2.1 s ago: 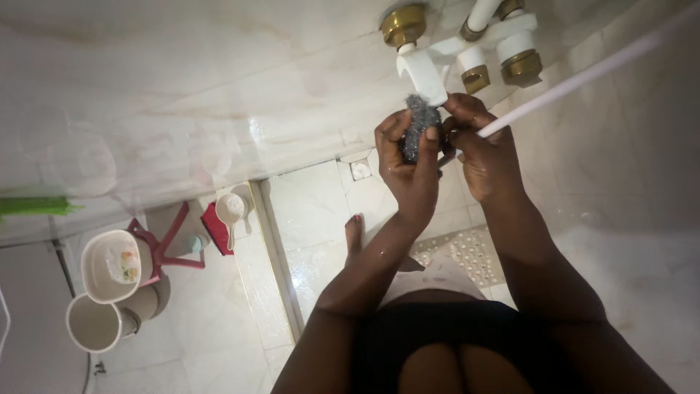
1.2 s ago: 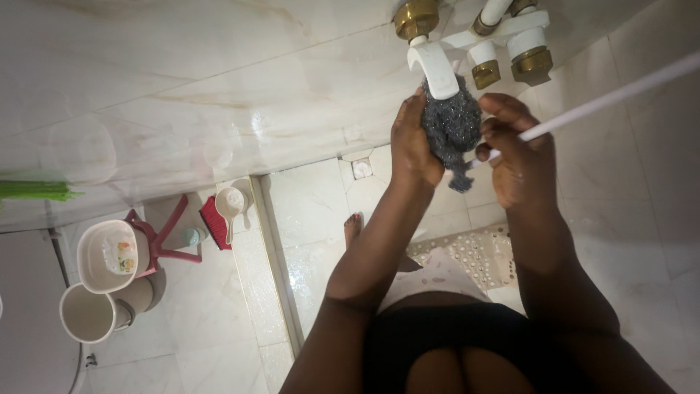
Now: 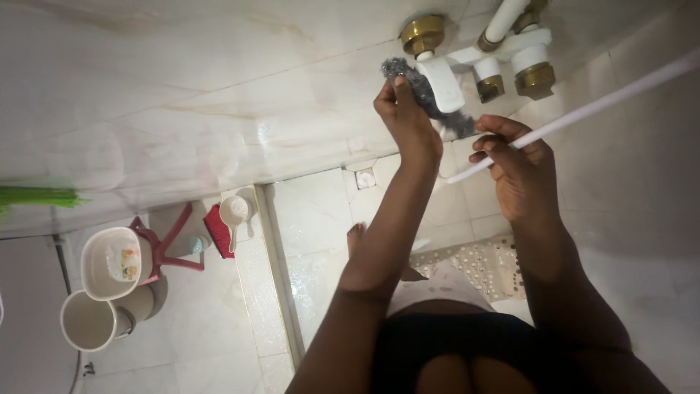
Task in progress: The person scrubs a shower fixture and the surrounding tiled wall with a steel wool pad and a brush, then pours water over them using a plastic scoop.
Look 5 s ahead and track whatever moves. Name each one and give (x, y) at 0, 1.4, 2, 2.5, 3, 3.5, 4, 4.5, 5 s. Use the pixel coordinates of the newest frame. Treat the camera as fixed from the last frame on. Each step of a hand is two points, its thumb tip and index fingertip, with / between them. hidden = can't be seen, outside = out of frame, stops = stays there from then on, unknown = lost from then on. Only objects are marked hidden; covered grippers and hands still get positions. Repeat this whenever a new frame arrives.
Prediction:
grey steel wool pad: (421, 93) (429, 44) (494, 51) outside outside outside (475, 33) (533, 25) (476, 48)
pale pink shower hose: (569, 119) outside stops
left hand: (399, 87)/(400, 84) (422, 57)/(410, 33) outside outside unknown
right hand: (490, 145)/(487, 124) (549, 120)/(522, 109) (518, 56)/(535, 13) (579, 15)/outside outside (512, 41)/outside (470, 59)/(475, 31) (549, 30)/outside (489, 75)/(489, 37)

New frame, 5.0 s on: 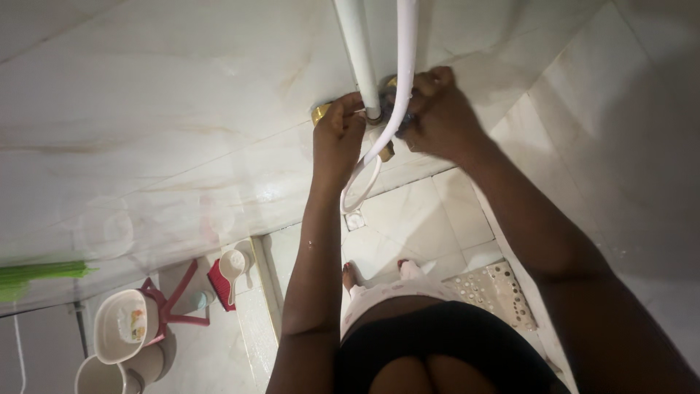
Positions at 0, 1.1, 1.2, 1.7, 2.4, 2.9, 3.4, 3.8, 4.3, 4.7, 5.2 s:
grey steel wool pad: (396, 109) (436, 73) (448, 74) (451, 89) (418, 95) (418, 87) (425, 100) (428, 106) (422, 92) (418, 85) (389, 100)
left hand: (361, 115)/(364, 96) (360, 125)/(365, 106) (357, 123)/(363, 106) (372, 75)/(387, 89) (366, 104)/(377, 106) (361, 101)/(370, 105) (376, 96)/(386, 104) (378, 98)/(385, 105) (381, 96)/(387, 102) (375, 90)/(386, 96) (372, 93)/(383, 97)
right hand: (411, 129)/(403, 101) (436, 96)/(427, 93) (440, 97)/(443, 85) (433, 114)/(438, 99) (415, 122)/(419, 112) (418, 119)/(415, 102) (424, 112)/(439, 96) (425, 120)/(429, 113) (420, 115)/(416, 113) (425, 120)/(415, 117) (424, 112)/(418, 104)

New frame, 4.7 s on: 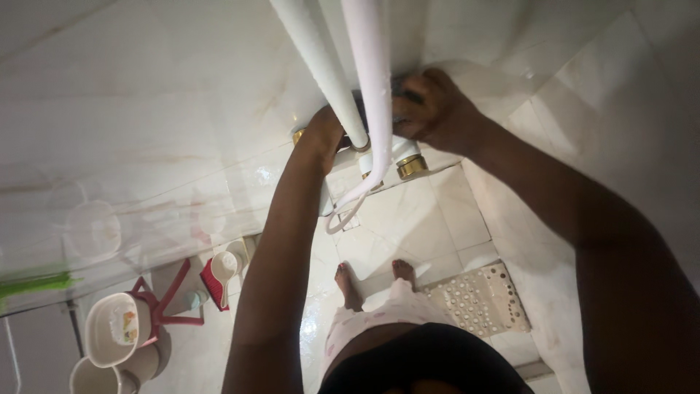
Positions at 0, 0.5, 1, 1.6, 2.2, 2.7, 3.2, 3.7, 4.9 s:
grey steel wool pad: (401, 94) (372, 110) (372, 107) (418, 117) (491, 116) (433, 110) (374, 109) (408, 148) hidden
left hand: (358, 101)/(369, 106) (354, 104)/(366, 107) (351, 106)/(360, 116) (355, 111)/(366, 117) (356, 109)/(368, 114) (293, 125)/(315, 119) (314, 144)/(329, 134) (313, 164)/(324, 153) (398, 147)/(390, 136)
right hand: (409, 129)/(399, 126) (408, 121)/(402, 114) (385, 124)/(388, 117) (412, 144)/(410, 127) (485, 114)/(480, 89) (419, 136)/(419, 128) (377, 139)/(385, 127) (418, 164)/(405, 149) (449, 169)/(438, 151)

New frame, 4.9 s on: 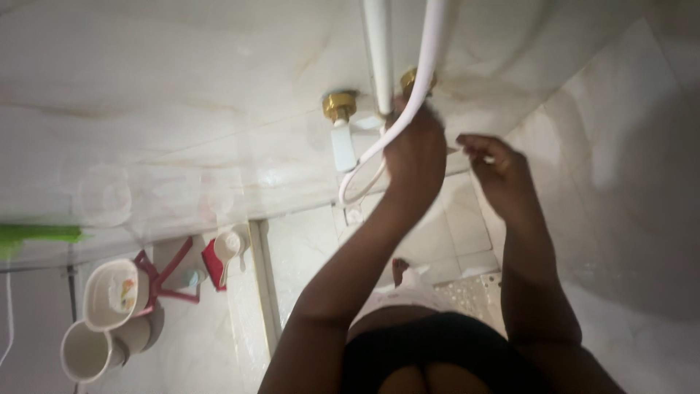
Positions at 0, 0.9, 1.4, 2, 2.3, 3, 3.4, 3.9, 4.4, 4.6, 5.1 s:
grey steel wool pad: hidden (397, 177) (424, 149) (402, 173) (418, 186) (407, 177) (399, 170) (388, 159) (425, 206) (406, 193) (399, 168)
left hand: (421, 128)/(415, 115) (407, 182)/(399, 157) (423, 177)/(424, 143) (415, 197)/(419, 176) (408, 184)/(401, 154) (409, 174)/(400, 156) (404, 176)/(386, 157) (409, 183)/(399, 162) (417, 167)/(421, 157) (385, 168)/(388, 156) (431, 179)/(422, 154)
right hand: (473, 155)/(464, 136) (425, 149)/(439, 110) (437, 159)/(440, 161) (453, 162)/(453, 140) (435, 170)/(426, 138) (435, 164)/(422, 148) (427, 178)/(415, 162) (434, 190)/(420, 171) (427, 168)/(417, 139) (421, 163)/(418, 137) (456, 174)/(436, 158)

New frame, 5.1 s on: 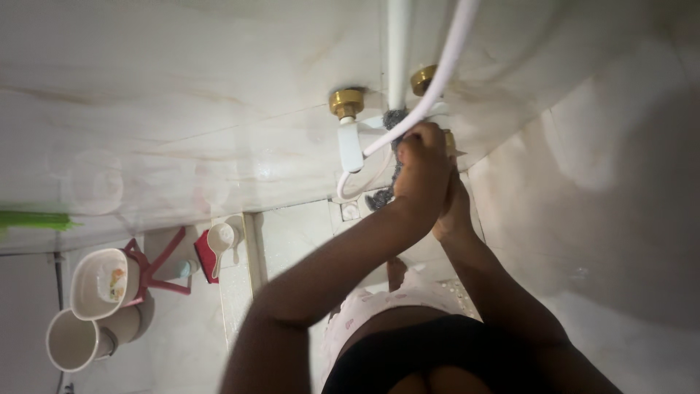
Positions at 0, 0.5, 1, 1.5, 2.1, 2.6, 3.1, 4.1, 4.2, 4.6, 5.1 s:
grey steel wool pad: (394, 159) (386, 123) (408, 156) (413, 151) (413, 162) (406, 157) (429, 188) (477, 148) (443, 140) (455, 139) (454, 130)
left hand: (425, 170)/(417, 145) (401, 153)/(406, 123) (397, 154)/(400, 139) (402, 151)/(384, 129) (405, 146)/(391, 125) (405, 153)/(397, 141) (437, 198)/(418, 174) (448, 196)/(454, 176) (433, 192)/(436, 175) (389, 198)/(391, 185) (384, 199)/(386, 186)
right hand: (449, 166)/(430, 150) (478, 164)/(438, 158) (471, 161)/(439, 156) (429, 164)/(423, 156) (419, 164)/(411, 155) (420, 166)/(415, 159) (474, 152)/(464, 146) (457, 156)/(484, 135) (437, 154)/(454, 125) (463, 129)/(469, 118) (444, 120)/(467, 108)

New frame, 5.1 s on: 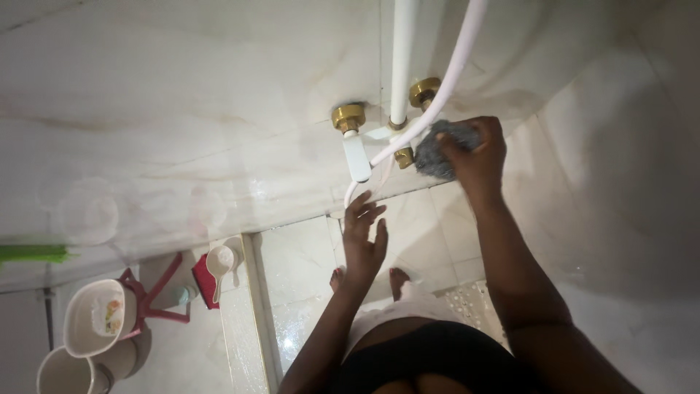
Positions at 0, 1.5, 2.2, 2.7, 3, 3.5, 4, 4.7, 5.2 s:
grey steel wool pad: (444, 149) (383, 68) outside outside (470, 54) (389, 208) (311, 195) (345, 64) outside
pale pink shower hose: (440, 101) (440, 101) outside (429, 41) outside (440, 97) (355, 91) stops
left hand: (382, 220)/(383, 207) (412, 90)/(368, 71) outside outside (505, 83)/(446, 11) (404, 220)/(385, 193) (316, 195)/(290, 179) (393, 57)/(306, 29) outside
right hand: (434, 141)/(454, 128) (508, 33)/outside (423, 84)/(417, 76) (401, 132)/(394, 127) (389, 159)/(380, 150) (402, 212)/(395, 206) (415, 187)/(411, 181) (413, 151)/(404, 129) (400, 154)/(395, 139)

